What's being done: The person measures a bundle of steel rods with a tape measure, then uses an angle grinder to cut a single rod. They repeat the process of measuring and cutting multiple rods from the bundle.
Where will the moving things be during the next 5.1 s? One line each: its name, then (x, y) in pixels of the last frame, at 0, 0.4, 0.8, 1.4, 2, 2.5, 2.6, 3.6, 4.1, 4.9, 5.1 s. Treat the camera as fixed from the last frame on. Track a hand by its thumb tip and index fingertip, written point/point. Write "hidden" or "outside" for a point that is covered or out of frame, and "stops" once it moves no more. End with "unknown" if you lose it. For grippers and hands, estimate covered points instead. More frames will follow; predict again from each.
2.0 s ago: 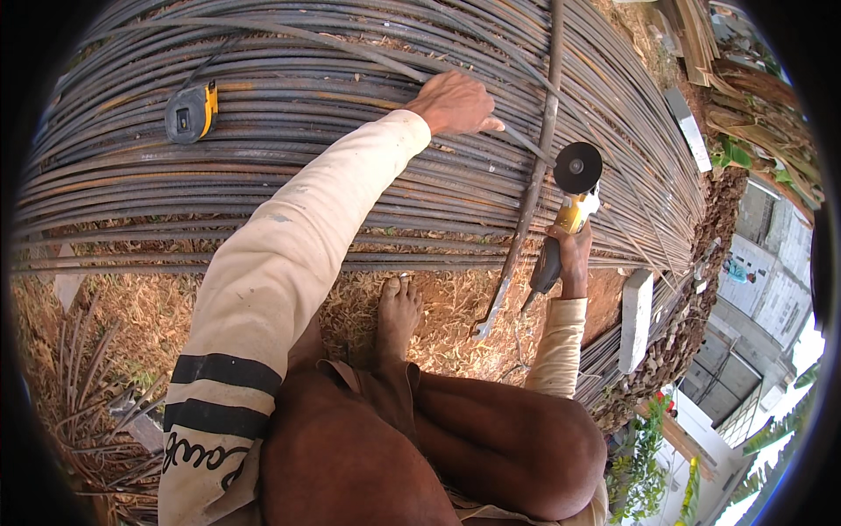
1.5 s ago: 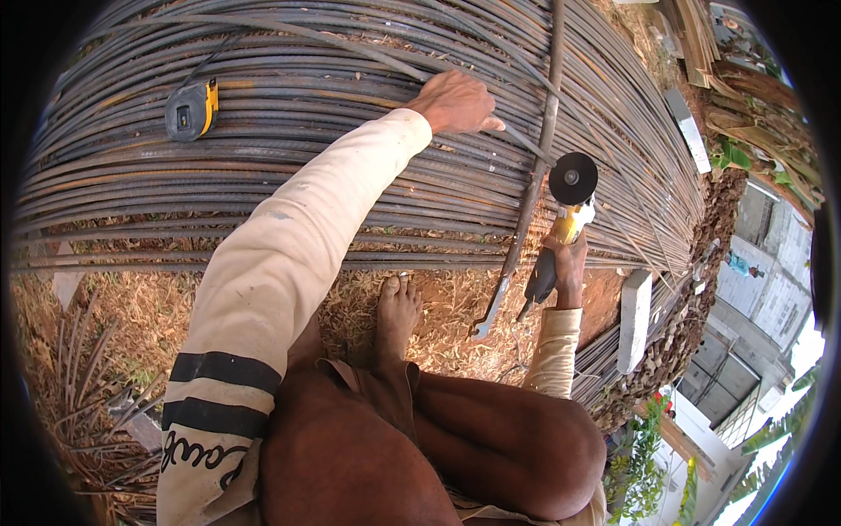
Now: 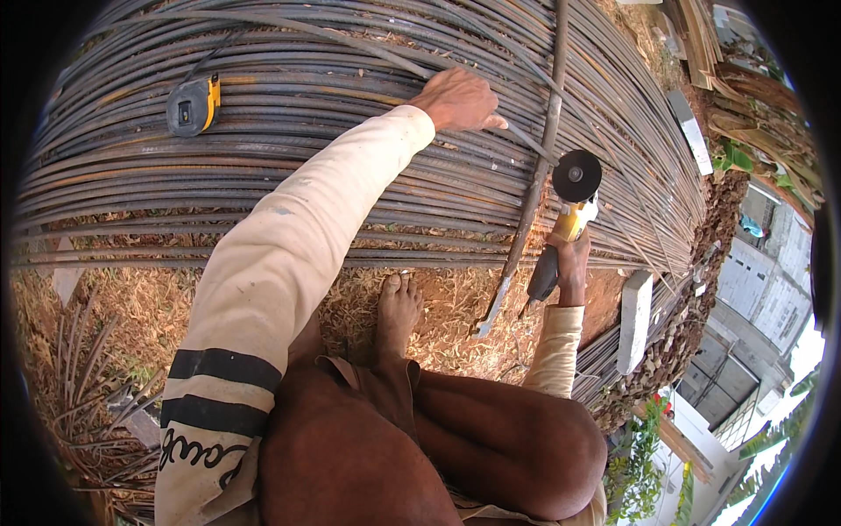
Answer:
yellow angle grinder with black disc: (568, 226) (570, 221) (570, 221) (570, 222) (571, 223) (569, 221) (569, 223) (561, 231) (582, 256) (573, 259) (575, 263)
long steel rod: (372, 50) (371, 50) (373, 49) (373, 50) (376, 49) (373, 49) (374, 49) (374, 49) (373, 52) (334, 40) (335, 37)
left hand: (500, 127)/(467, 113) (499, 128)/(465, 113) (500, 127)/(466, 114) (499, 128)/(465, 114) (502, 128)/(470, 113) (499, 127)/(467, 113) (500, 127)/(467, 113) (503, 128)/(468, 115) (498, 126)/(470, 112) (489, 67)/(489, 27) (458, 110)/(445, 87)
right hand: (550, 235)/(561, 222) (550, 230)/(562, 217) (552, 230)/(563, 216) (550, 229)/(563, 214) (554, 234)/(565, 219) (551, 230)/(563, 217) (551, 231)/(562, 219) (544, 240)/(558, 226) (564, 260)/(577, 248) (558, 265)/(571, 251) (558, 268)/(572, 253)

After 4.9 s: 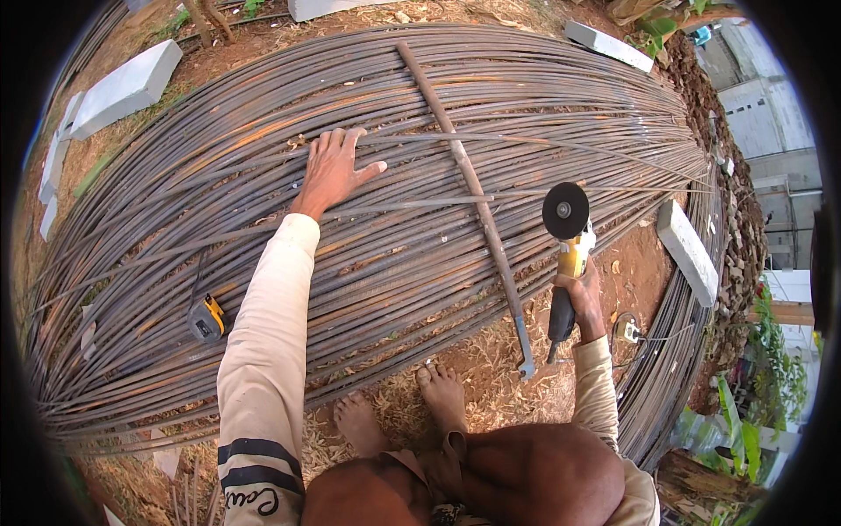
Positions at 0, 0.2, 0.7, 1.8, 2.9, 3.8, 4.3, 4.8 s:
yellow angle grinder with black disc: (569, 262) (573, 264) (590, 267) (556, 242) (534, 230) stops
long steel rod: (269, 226) (267, 225) (248, 256) stops
long steel rod: (344, 142) (344, 142) (344, 142) (323, 165) (323, 203) stops
left hand: (384, 166)/(363, 134) (386, 217)/(370, 203) (355, 248)/(345, 233) (359, 167)/(343, 157) (364, 201)/(348, 193) (365, 200)/(348, 192) (365, 199)/(349, 190) (365, 198)/(351, 184)
right hand: (557, 278)/(565, 255) (558, 280)/(566, 257) (578, 281)/(586, 258) (543, 260)/(551, 235) (524, 248)/(531, 227) stops

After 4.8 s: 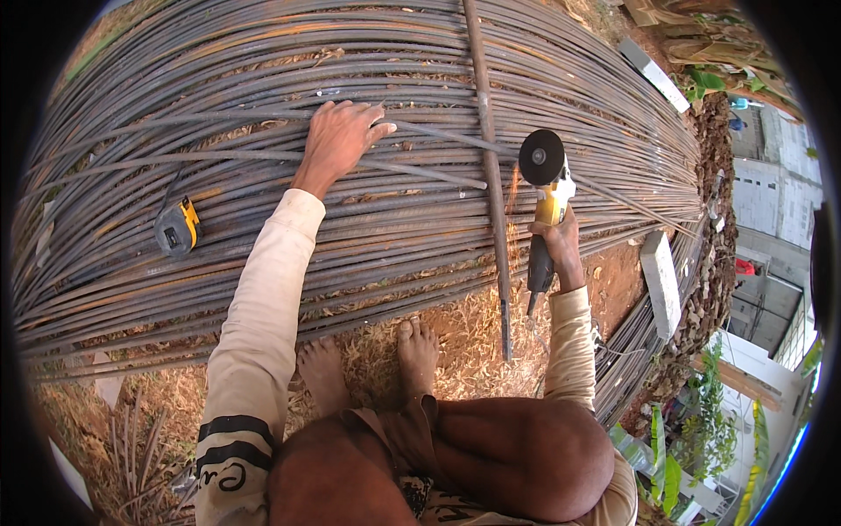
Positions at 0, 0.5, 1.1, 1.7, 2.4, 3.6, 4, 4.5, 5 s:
long steel rod: (346, 117) (347, 117) (347, 116) (347, 113) (354, 115) (356, 113) (357, 111) (358, 109) (363, 108)

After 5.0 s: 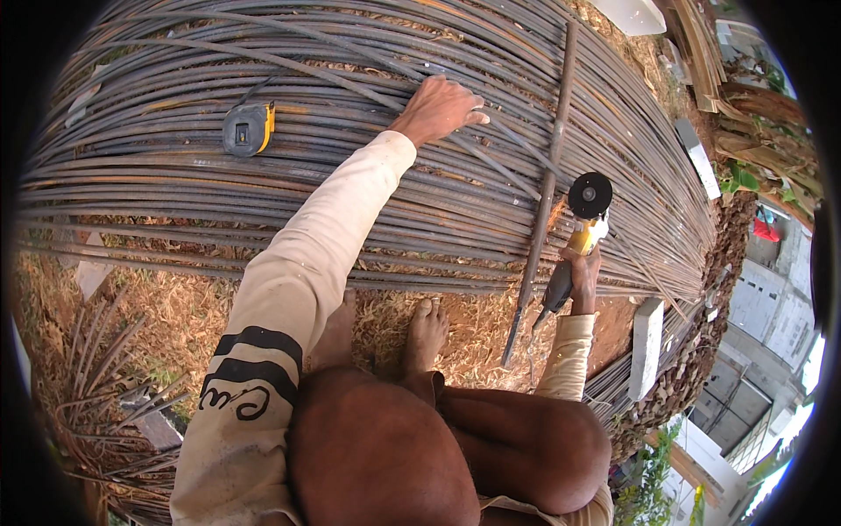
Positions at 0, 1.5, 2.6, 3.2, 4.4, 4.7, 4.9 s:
yellow angle grinder with black disc: (580, 242) (592, 224) (580, 240) (572, 243) stops
right hand: (564, 248)/(574, 238) (550, 219)/(559, 206) (566, 250)/(574, 239) (560, 253)/(570, 240) stops

